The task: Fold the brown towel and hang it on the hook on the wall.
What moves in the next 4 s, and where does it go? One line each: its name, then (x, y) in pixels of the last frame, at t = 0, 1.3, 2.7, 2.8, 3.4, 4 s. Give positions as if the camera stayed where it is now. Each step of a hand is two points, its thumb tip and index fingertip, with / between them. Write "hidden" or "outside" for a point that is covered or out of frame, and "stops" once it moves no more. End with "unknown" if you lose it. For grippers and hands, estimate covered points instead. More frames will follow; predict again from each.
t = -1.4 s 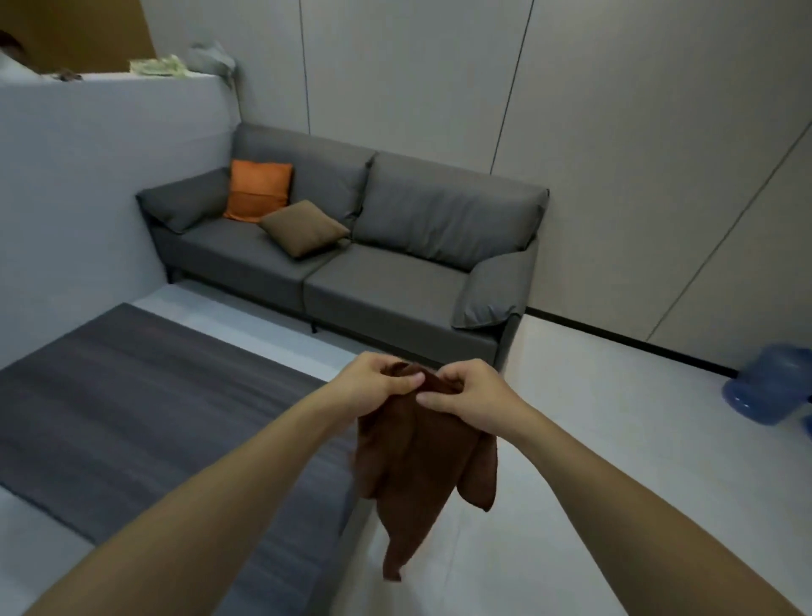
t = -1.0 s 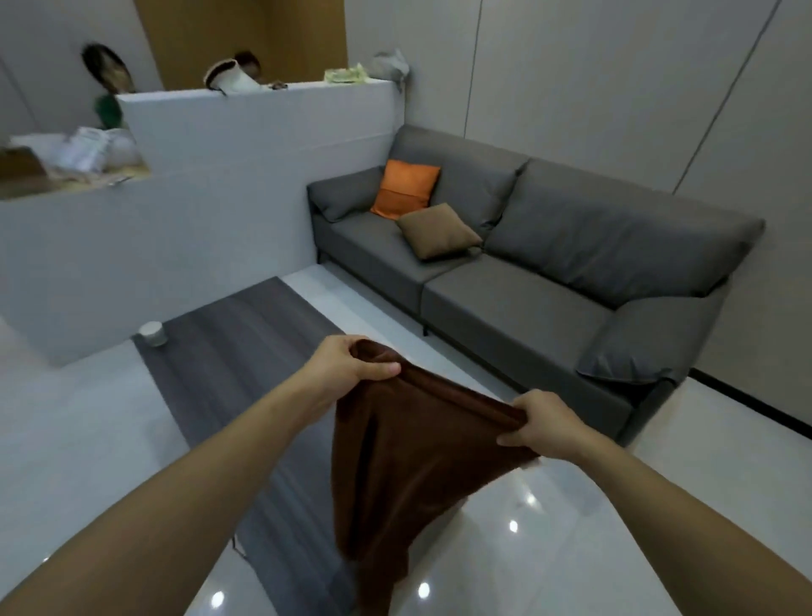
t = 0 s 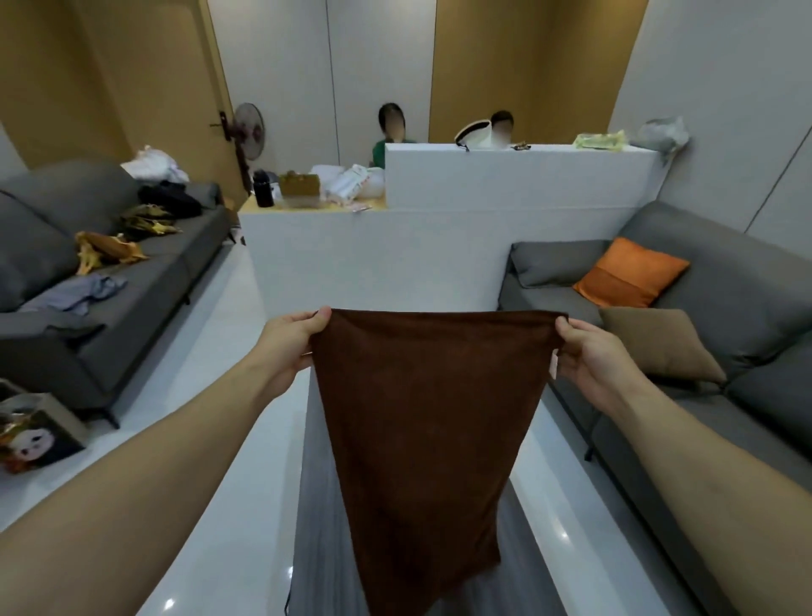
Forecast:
brown towel: (429, 438) outside (412, 601) (412, 604) outside outside
left hand: (333, 310)/(339, 318) outside outside outside outside outside
right hand: (551, 322)/(539, 323) (552, 615)/outside (481, 613)/outside outside outside outside

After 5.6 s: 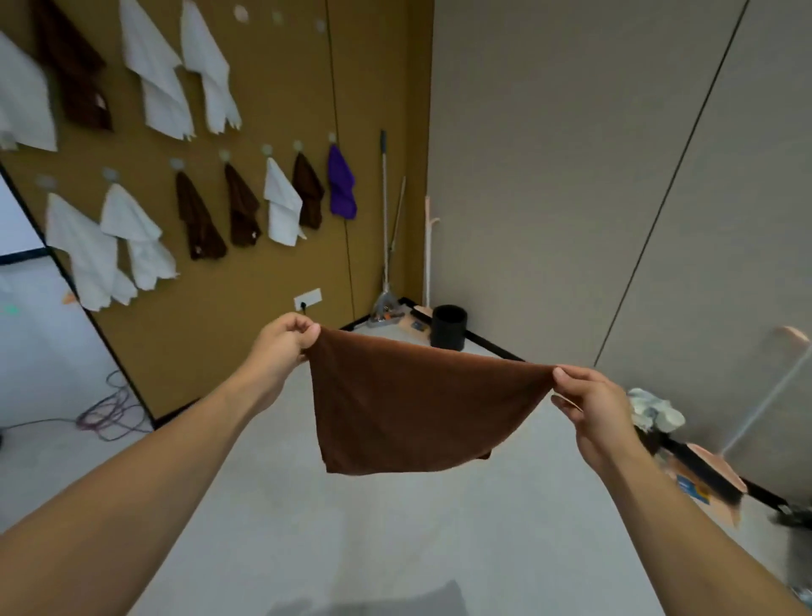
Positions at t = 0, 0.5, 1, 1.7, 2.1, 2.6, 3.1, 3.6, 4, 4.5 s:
brown towel: (416, 404) (378, 301) (327, 191) (324, 159) (307, 130) (291, 106) (274, 85) (261, 73) stops
left hand: (315, 329)/(315, 334) (277, 221)/(285, 221) (286, 123)/(283, 145) (283, 106)/(285, 111) (274, 82)/(282, 79) (250, 62)/(268, 61) (238, 41)/(250, 25) (231, 27)/(233, 13) (251, 40)/(252, 40) (252, 56)/(255, 61)
right hand: (554, 375)/(550, 369) (465, 220)/(460, 219) (368, 132)/(378, 147) (340, 102)/(341, 103) (329, 88)/(329, 88) (312, 64)/(301, 64) (280, 37)/(266, 23) (261, 27)/(248, 6) (257, 39)/(246, 31) (264, 59)/(255, 60)

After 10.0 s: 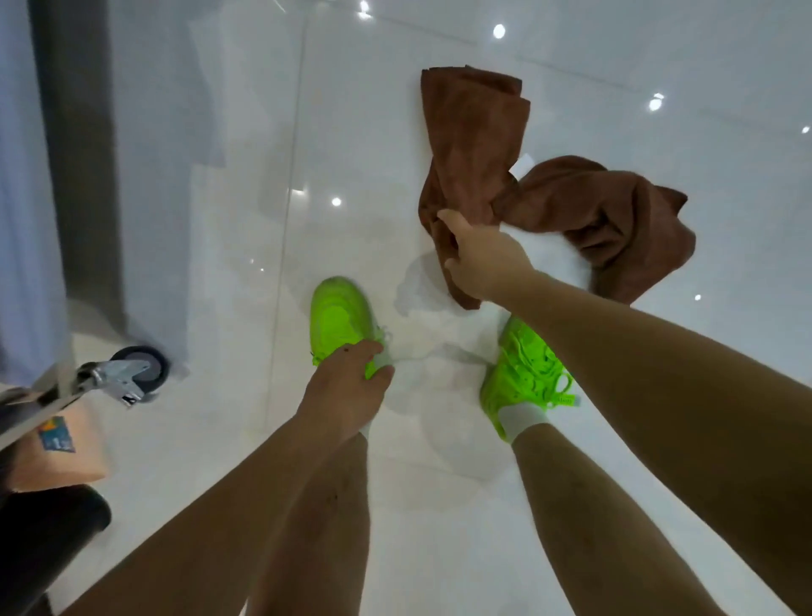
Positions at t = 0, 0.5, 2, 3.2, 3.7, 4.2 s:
right hand: (453, 257)/(444, 209) (453, 278)/(460, 278) unknown

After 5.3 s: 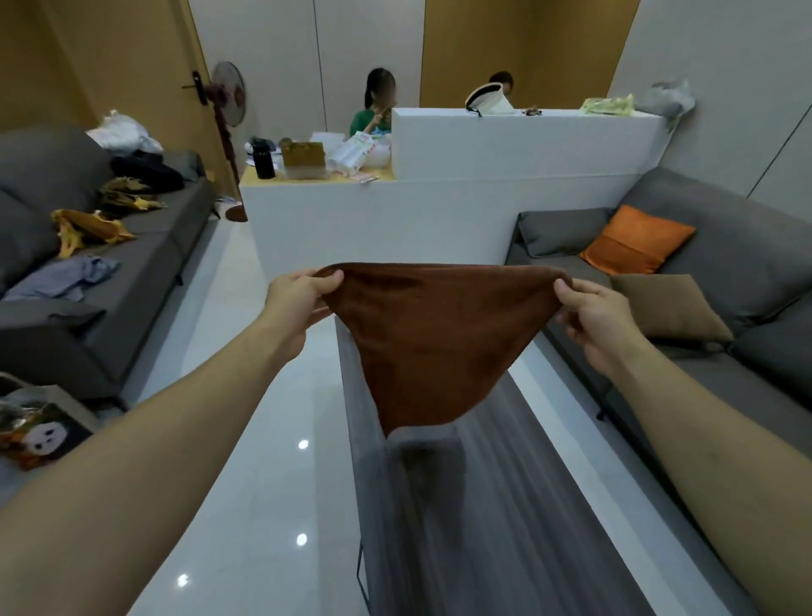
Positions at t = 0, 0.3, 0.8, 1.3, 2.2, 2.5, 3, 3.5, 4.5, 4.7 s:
brown towel: (438, 333) (461, 407) (524, 593) (498, 576) (449, 531) (448, 533) (477, 586) outside hidden hidden
left hand: (344, 278)/(343, 274) (358, 400)/(353, 393) outside outside (394, 523)/(382, 525) (407, 615)/outside outside outside unknown
right hand: (555, 285)/(550, 284) (565, 408)/(560, 407) outside (597, 570)/(593, 571) (498, 504)/(504, 506) (533, 581)/(544, 587) outside outside unknown

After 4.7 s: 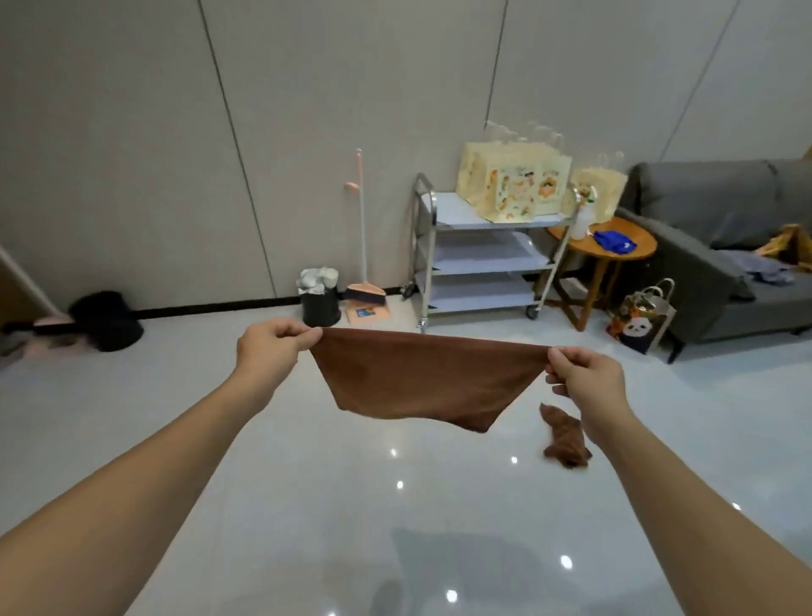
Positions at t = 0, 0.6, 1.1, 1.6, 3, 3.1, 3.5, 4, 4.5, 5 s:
brown towel: (429, 375) (192, 295) (76, 221) outside outside outside outside outside outside outside
left hand: (321, 328)/(315, 336) (20, 239)/(36, 243) outside outside outside outside outside outside outside outside
right hand: (554, 352)/(548, 353) (283, 216)/(272, 216) (79, 107)/(98, 149) outside outside outside outside outside outside outside

